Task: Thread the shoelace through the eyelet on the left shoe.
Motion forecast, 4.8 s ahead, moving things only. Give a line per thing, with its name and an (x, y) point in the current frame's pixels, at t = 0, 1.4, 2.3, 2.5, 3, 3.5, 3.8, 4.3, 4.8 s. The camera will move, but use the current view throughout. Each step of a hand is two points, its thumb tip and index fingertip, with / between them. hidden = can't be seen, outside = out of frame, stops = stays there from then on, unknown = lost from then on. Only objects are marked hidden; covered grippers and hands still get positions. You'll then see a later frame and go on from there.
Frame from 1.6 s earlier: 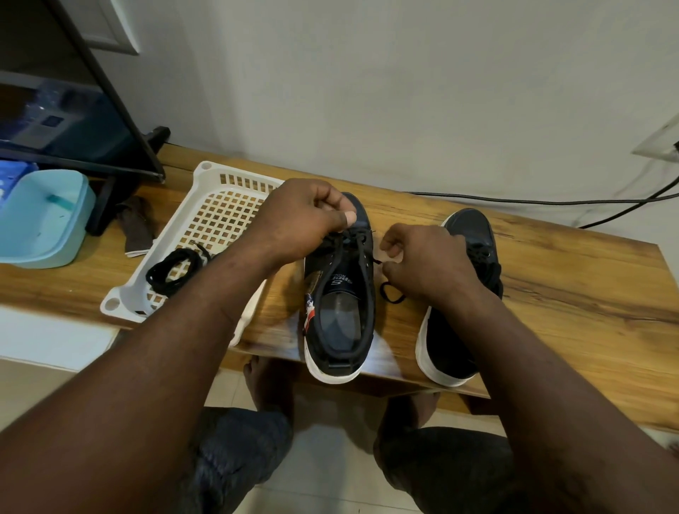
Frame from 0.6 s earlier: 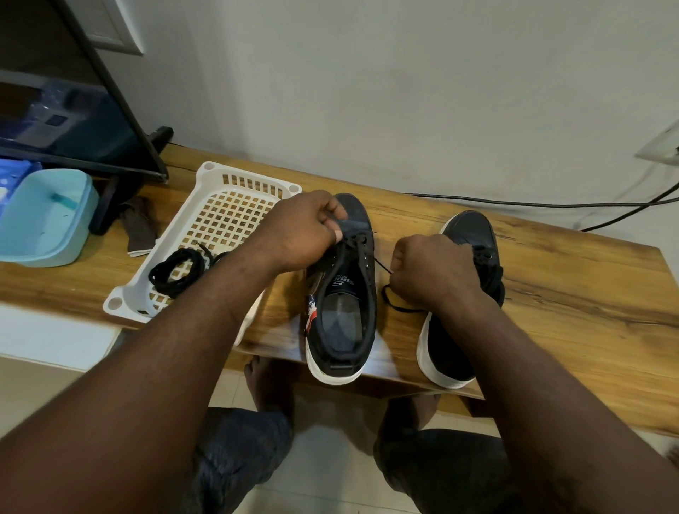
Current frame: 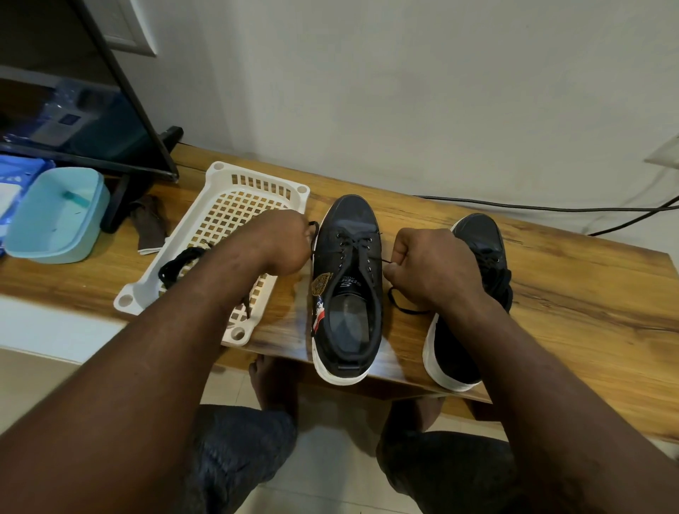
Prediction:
black shoelace: (361, 248) (381, 248) (389, 234) (396, 224) (407, 215) (414, 230) (416, 244) (394, 209) (402, 208)
left hand: (302, 247)/(303, 251) (336, 222)/(333, 231) (372, 216)/(381, 225) (383, 217)/(396, 233) (393, 215)/(400, 221) (399, 217)/(400, 225) (393, 224)/(395, 227) (339, 222)/(343, 228) (411, 213)/(403, 220)
right hand: (387, 259)/(397, 262) (392, 249)/(392, 252) (406, 232)/(400, 227) (412, 221)/(406, 218) (421, 214)/(417, 206) (409, 204)/(400, 238) (403, 219)/(396, 245) (448, 199)/(435, 209) (416, 204)/(408, 223)

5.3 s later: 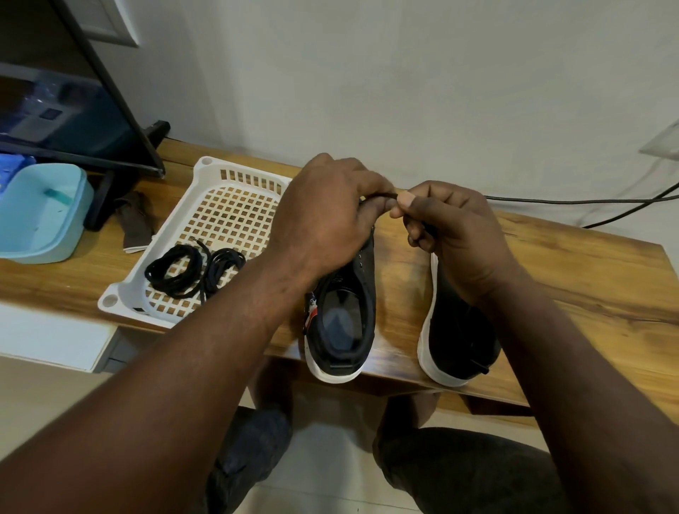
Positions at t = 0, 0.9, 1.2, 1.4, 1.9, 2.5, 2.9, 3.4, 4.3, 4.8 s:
black shoelace: (386, 195) (378, 227) (350, 232) (337, 238) (335, 238) (333, 243) (308, 249) (321, 245) (315, 258) (299, 261)
left hand: (388, 195)/(386, 183) (346, 251)/(330, 246) (341, 261)/(334, 260) (323, 248)/(328, 255) (315, 255)/(324, 254) (313, 254)/(322, 257) (289, 249)/(294, 239) (299, 264)/(300, 266) (303, 260)/(308, 259) (283, 257)/(279, 258)
right hand: (406, 199)/(396, 216) (390, 196)/(392, 200) (366, 228)/(364, 225) (354, 244)/(351, 247) (342, 247)/(342, 253) (341, 257)/(346, 245) (354, 243)/(362, 241) (349, 229)/(358, 240) (382, 228)/(376, 231) (362, 237)/(363, 235)

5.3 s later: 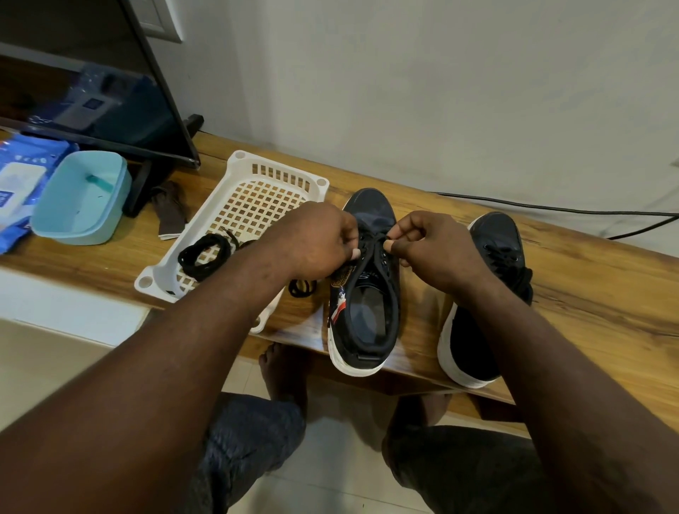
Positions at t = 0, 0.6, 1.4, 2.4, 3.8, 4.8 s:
black shoelace: (358, 244) (341, 267) (360, 247) (337, 268) (361, 242) (402, 213)
left hand: (357, 250)/(356, 251) (347, 259)/(337, 258) (353, 246)/(342, 251) (342, 259)/(346, 257) (354, 228)/(351, 233) (372, 166)/(354, 166)
right hand: (388, 242)/(390, 240) (387, 239)/(388, 242) (369, 268)/(367, 229) (372, 269)/(373, 232) (382, 265)/(391, 245) (430, 189)/(427, 190)

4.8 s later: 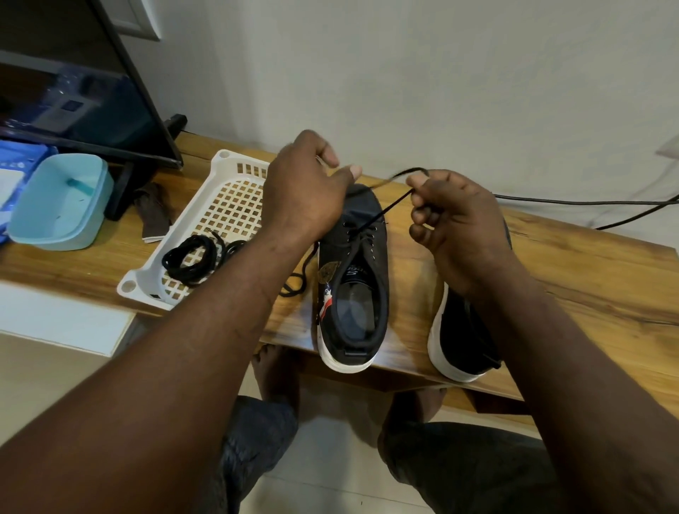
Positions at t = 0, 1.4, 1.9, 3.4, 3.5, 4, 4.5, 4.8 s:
black shoelace: (386, 209) (387, 214) (379, 200) (379, 221) (378, 223) (358, 240) (373, 240) (378, 242)
left hand: (355, 162)/(337, 163) (371, 217)/(376, 225) (310, 227)/(317, 227) (380, 209)/(362, 224) (382, 214)/(365, 226) (360, 232)/(356, 235) (367, 239)/(366, 242) (374, 236)/(370, 243)
right hand: (413, 183)/(410, 185) (394, 200)/(398, 235) (472, 165)/(463, 178) (391, 222)/(387, 218) (392, 223)/(389, 215) (354, 269)/(371, 248) (395, 261)/(385, 253) (391, 254)/(384, 249)

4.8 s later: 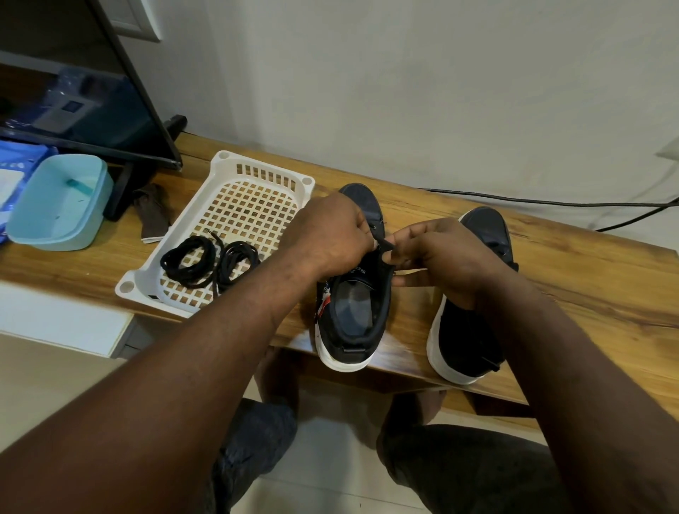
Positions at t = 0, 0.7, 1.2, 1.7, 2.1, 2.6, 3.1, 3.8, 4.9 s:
black shoelace: (377, 244) (391, 251) (391, 254) (387, 252) (381, 249) (381, 250) (381, 250) (381, 251) (365, 234)
left hand: (373, 237)/(369, 244) (368, 237)/(368, 244) (367, 236)/(368, 244) (367, 236)/(367, 243) (368, 238)/(368, 245) (370, 230)/(366, 238) (354, 219)/(363, 202) (360, 213)/(376, 191) (350, 220)/(361, 219)
right hand: (390, 255)/(384, 251) (420, 251)/(418, 253) (406, 259)/(400, 256) (403, 257)/(399, 256) (391, 250)/(383, 249) (391, 248)/(384, 250) (410, 260)/(413, 262) (400, 249)/(396, 259) (391, 254)/(389, 256)

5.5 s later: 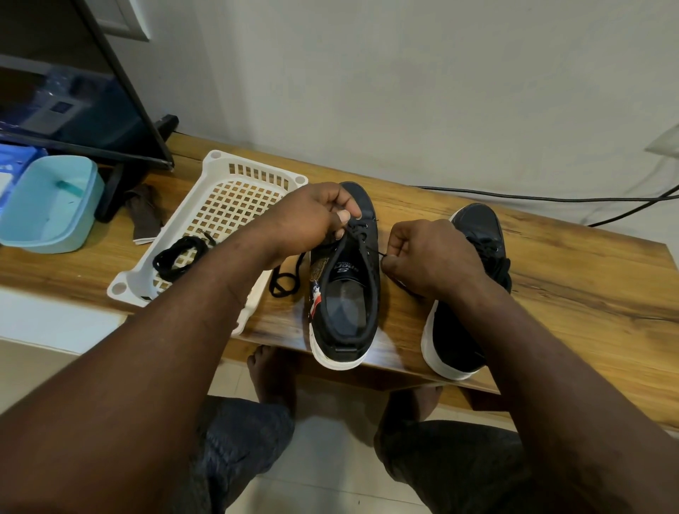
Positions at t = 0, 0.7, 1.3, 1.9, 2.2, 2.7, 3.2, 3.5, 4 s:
black shoelace: (359, 234) (355, 235) (357, 236) (354, 235) (358, 236) (357, 235) (379, 266) (380, 257) (378, 261)
left hand: (341, 218)/(355, 220) (338, 239)/(343, 232) (336, 220)/(346, 219) (338, 232)/(342, 231) (341, 228)/(338, 224) (337, 233)/(345, 227) (345, 237)/(350, 234) (350, 234)/(355, 233) (351, 234)/(351, 238)
right hand: (383, 255)/(393, 259) (386, 256)/(384, 254) (383, 254)/(386, 258) (381, 253)/(384, 258) (379, 254)/(384, 259) (363, 238)/(370, 257) (383, 244)/(378, 247) (383, 244)/(376, 244) (382, 243)/(378, 252)

